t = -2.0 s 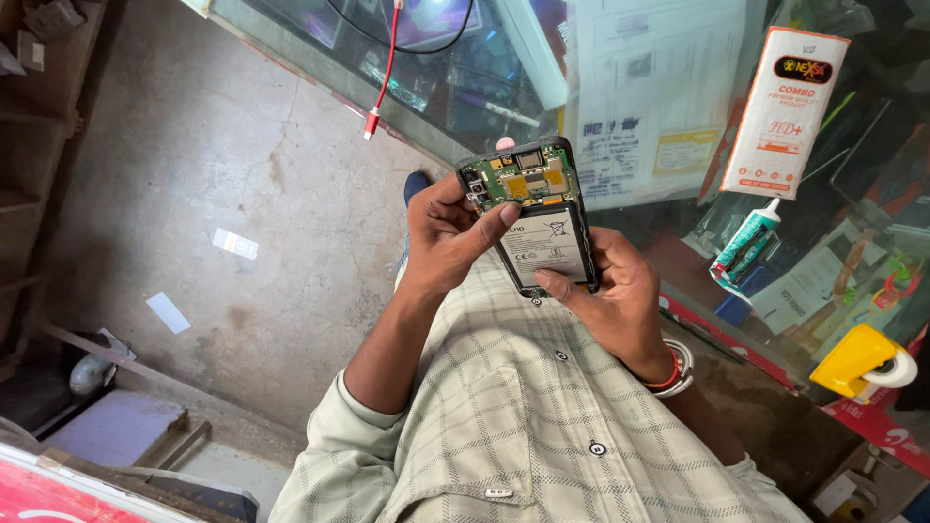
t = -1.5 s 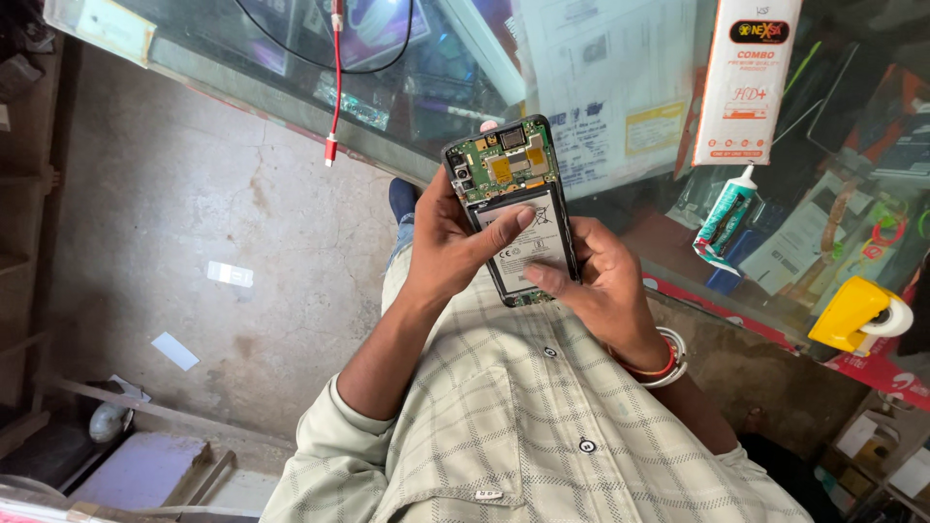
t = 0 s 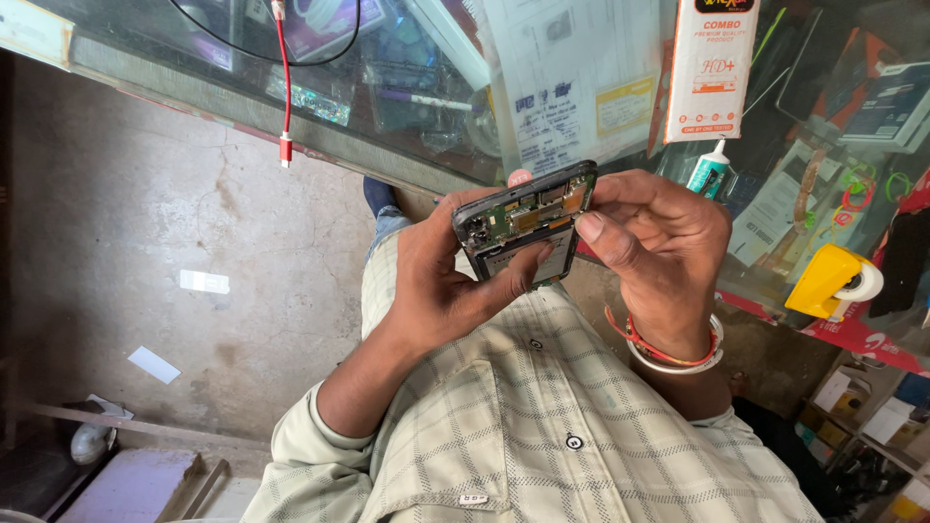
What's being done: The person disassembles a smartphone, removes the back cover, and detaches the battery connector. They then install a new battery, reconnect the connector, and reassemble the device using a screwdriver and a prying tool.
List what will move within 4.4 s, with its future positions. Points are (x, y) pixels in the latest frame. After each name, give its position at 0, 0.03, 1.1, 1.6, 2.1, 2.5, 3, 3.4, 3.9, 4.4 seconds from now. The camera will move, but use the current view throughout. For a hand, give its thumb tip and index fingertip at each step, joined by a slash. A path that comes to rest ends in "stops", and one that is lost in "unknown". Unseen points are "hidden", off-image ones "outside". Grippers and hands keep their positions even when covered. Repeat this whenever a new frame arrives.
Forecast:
opened smartphone with exposed battery: (525, 232) (525, 232) (530, 235) (532, 238) (534, 236) (489, 199) (467, 166) (443, 139) (526, 154) (597, 104)
left hand: (541, 257)/(512, 196) (541, 258)/(512, 196) (543, 259)/(517, 203) (543, 264)/(520, 208) (545, 261)/(526, 199) (500, 200)/(479, 138) (471, 138)/(475, 117) (446, 105)/(445, 81) (517, 121)/(527, 107) (585, 105)/(580, 72)
right hand: (593, 220)/(588, 190) (593, 220)/(589, 193) (604, 230)/(598, 205) (598, 234)/(604, 212) (600, 229)/(602, 203) (600, 219)/(616, 154) (875, 363)/(826, 358) outside outside outside

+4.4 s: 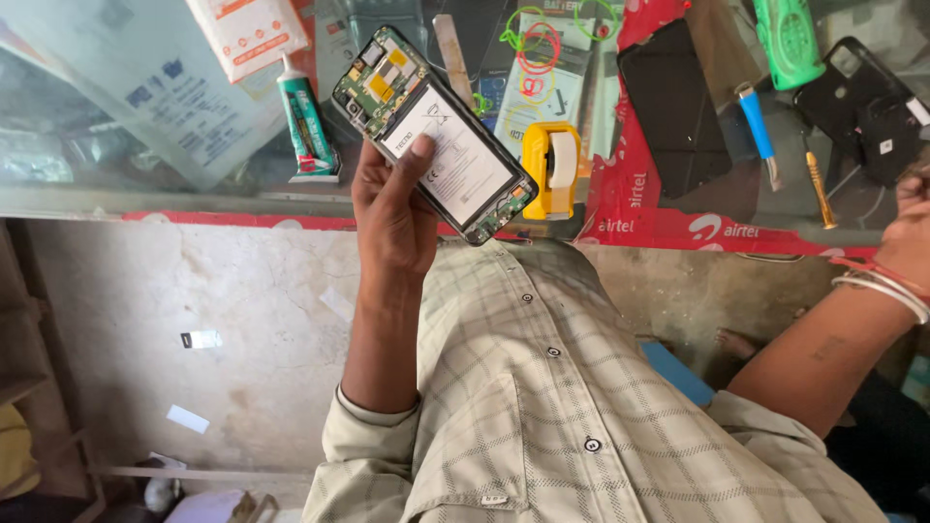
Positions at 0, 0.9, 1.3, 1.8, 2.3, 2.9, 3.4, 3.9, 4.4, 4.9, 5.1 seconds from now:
opened smartphone with exposed battery: (434, 137) (407, 144) (515, 246) (516, 292) (511, 297) (506, 300) (505, 305) (512, 297) stops
small black plastic speaker cover: hidden (536, 105) (526, 65) (501, 138) (490, 147) (481, 157) (486, 161) (506, 146) (503, 147) (539, 160) (554, 160)
left hand: (420, 144)/(409, 114) (355, 172)/(379, 139) (405, 207)/(467, 204) (486, 229)/(490, 239) (494, 240)/(480, 226) (500, 254)/(485, 242) (504, 262)/(484, 253) (509, 273)/(496, 231) (495, 254)/(500, 237) (482, 248)/(491, 241) (481, 249)/(490, 241)
right hand: outside (515, 182)/(546, 91) (524, 157)/(534, 45) (523, 212)/(509, 123) (518, 233)/(503, 134) (519, 251)/(500, 147) (520, 263)/(503, 151) (526, 239)/(519, 131) (522, 237)/(511, 137) (563, 185)/(568, 140) (569, 192)/(589, 123)

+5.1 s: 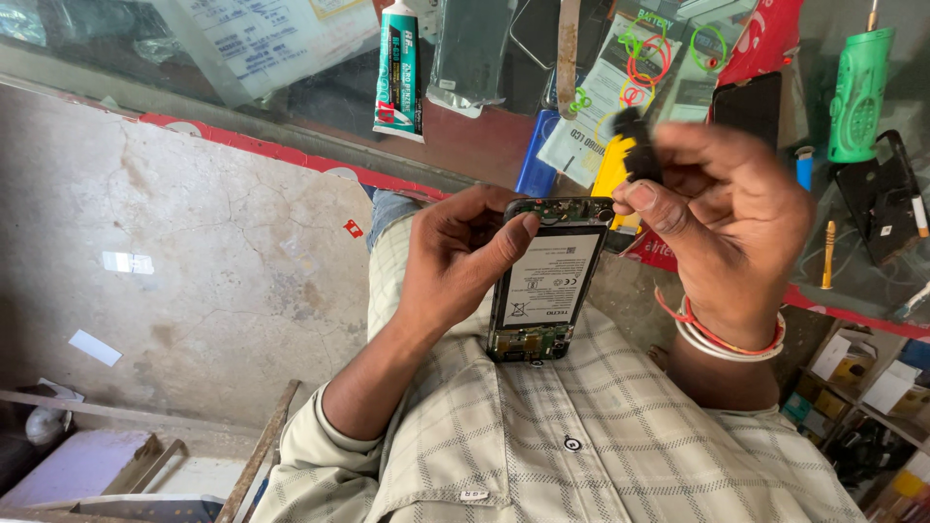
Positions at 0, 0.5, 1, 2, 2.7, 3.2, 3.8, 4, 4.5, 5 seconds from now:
opened smartphone with exposed battery: (545, 280) (543, 278) (545, 279) (543, 283) (544, 299) (581, 276) (788, 193) (884, 214) (802, 221) (835, 280)
small black plastic speaker cover: (638, 150) (614, 220) (560, 209) (555, 221) (556, 241) (620, 212) (842, 287) (850, 308) (818, 316) (871, 383)
left hand: (529, 225)/(534, 220) (527, 221)/(534, 214) (531, 233)/(539, 203) (515, 230)/(527, 222) (541, 253)/(551, 230) (586, 201)/(581, 228) (687, 107)/(765, 151) (816, 296)/(817, 264) (810, 318)/(811, 288) (832, 391)/(928, 239)
right hand: (643, 188)/(691, 120) (612, 227)/(621, 206) (598, 222)/(603, 195) (592, 234)/(604, 185) (599, 255)/(589, 228) (647, 232)/(639, 210) (804, 301)/(815, 269) (823, 305)/(847, 278) (793, 333)/(821, 291) (837, 392)/(828, 320)

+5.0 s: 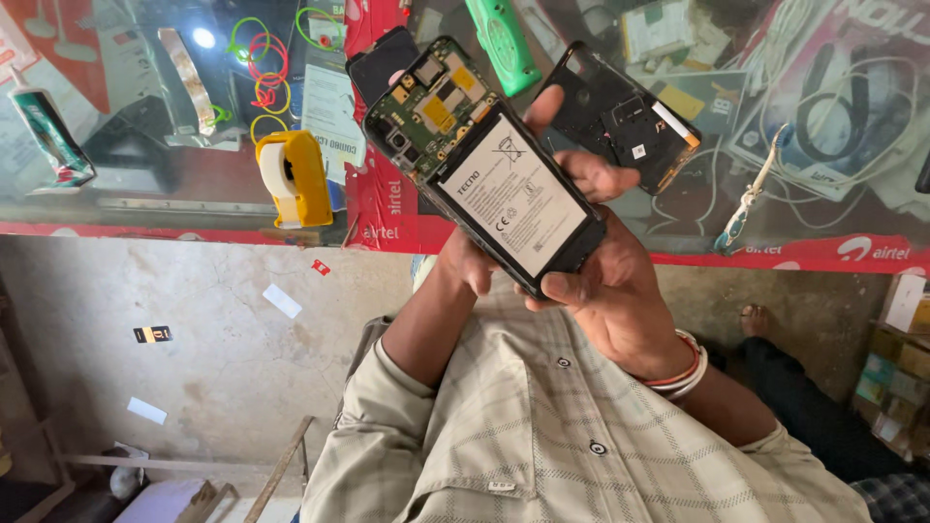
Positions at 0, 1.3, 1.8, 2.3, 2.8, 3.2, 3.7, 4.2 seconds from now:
opened smartphone with exposed battery: (487, 170) (481, 197) (443, 195) (471, 226) (482, 235) (447, 232) (424, 211) (386, 182)
small black plastic speaker cover: (573, 257) (538, 288) (518, 285) (525, 313) (532, 319) (511, 310) (499, 283) (480, 246)
left hand: (483, 282)/(555, 93) (523, 294)/(526, 232) (499, 295)/(496, 235) (514, 323)/(518, 272) (518, 330)/(526, 272) (492, 318)/(491, 268) (480, 293)/(473, 247) (461, 257)/(450, 211)
right hand: (552, 278)/(552, 208) (570, 218)/(557, 168) (535, 250)/(525, 211) (522, 216)/(509, 167) (534, 202)/(527, 176) (657, 87)/(668, 61) (580, 117)/(580, 101) (565, 87)/(570, 83)

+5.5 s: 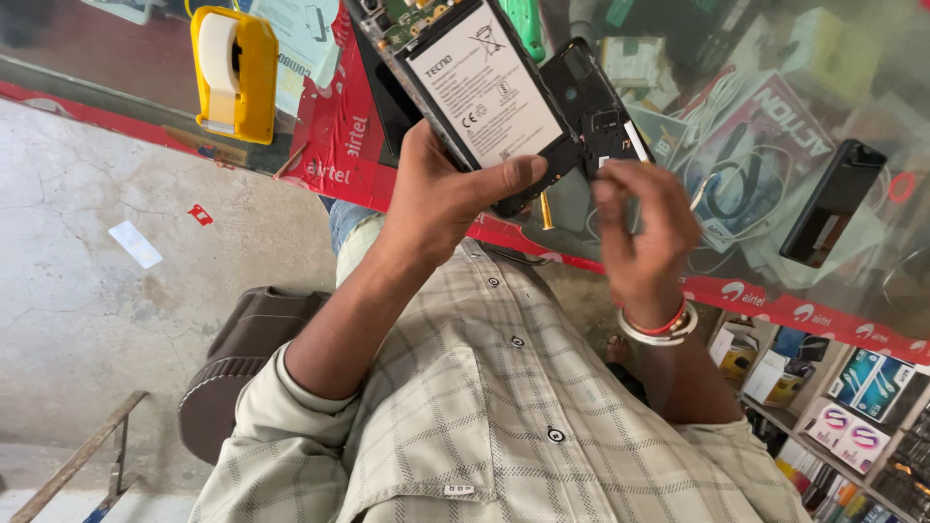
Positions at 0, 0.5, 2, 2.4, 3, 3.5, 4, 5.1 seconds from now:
opened smartphone with exposed battery: (468, 80) (376, 77) (387, 94) (383, 91) (383, 91) (383, 89) (394, 94) (420, 162)
small black plastic speaker cover: (549, 167) (476, 148) (487, 154) (483, 150) (479, 144) (479, 143) (486, 149) (492, 266)
gold precision screwdriver: (545, 206) (632, 188) (562, 176) (569, 176) (555, 165) (566, 166) (564, 169) (544, 262)
left hand: (534, 169)/(526, 130) (460, 158)/(445, 128) (474, 165)/(461, 140) (472, 156)/(459, 141) (470, 154)/(457, 140) (470, 153)/(457, 142) (472, 156)/(460, 147) (327, 141)/(431, 40)
right hand: (580, 194)/(602, 168) (664, 195)/(676, 178) (565, 185)/(593, 148) (535, 167)/(566, 136) (531, 181)/(557, 136) (532, 164)/(556, 125) (530, 174)/(551, 131) (521, 232)/(492, 201)

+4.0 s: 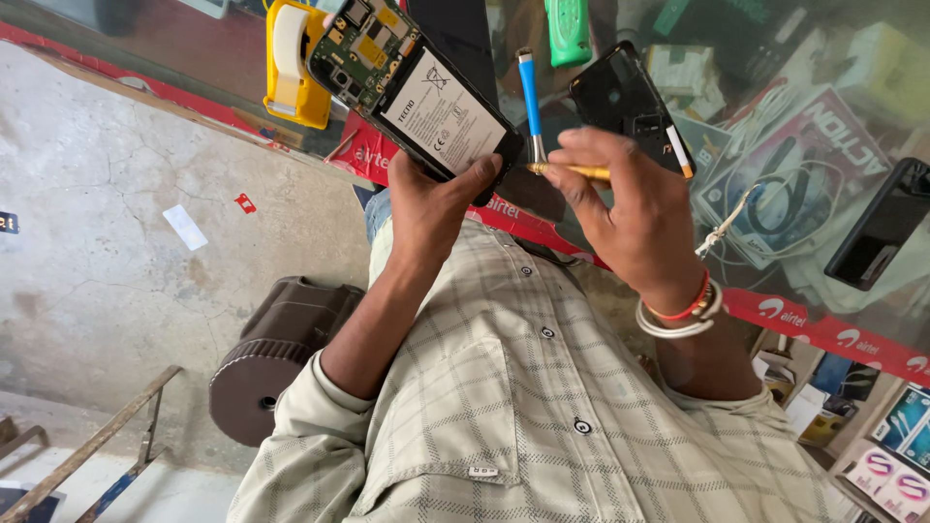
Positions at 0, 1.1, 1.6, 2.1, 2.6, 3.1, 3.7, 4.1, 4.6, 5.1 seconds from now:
opened smartphone with exposed battery: (420, 96) (446, 161) (464, 196) (491, 190) (492, 194) stops
small black plastic speaker cover: (507, 151) (513, 265) hidden hidden hidden hidden hidden hidden hidden hidden
gold precision screwdriver: (584, 171) (559, 266) (572, 280) (621, 202) (624, 197) (619, 196) (618, 201) (613, 201) stops
left hand: (494, 157)/(482, 149) (360, 138)/(464, 43) (405, 166)/(446, 157) (504, 160)/(500, 138) (513, 171)/(504, 153) stops
right hand: (552, 175)/(575, 134) (541, 232)/(513, 201) (543, 241)/(510, 222) (546, 216)/(541, 208) (546, 220)/(539, 208) (545, 220)/(541, 216) stops

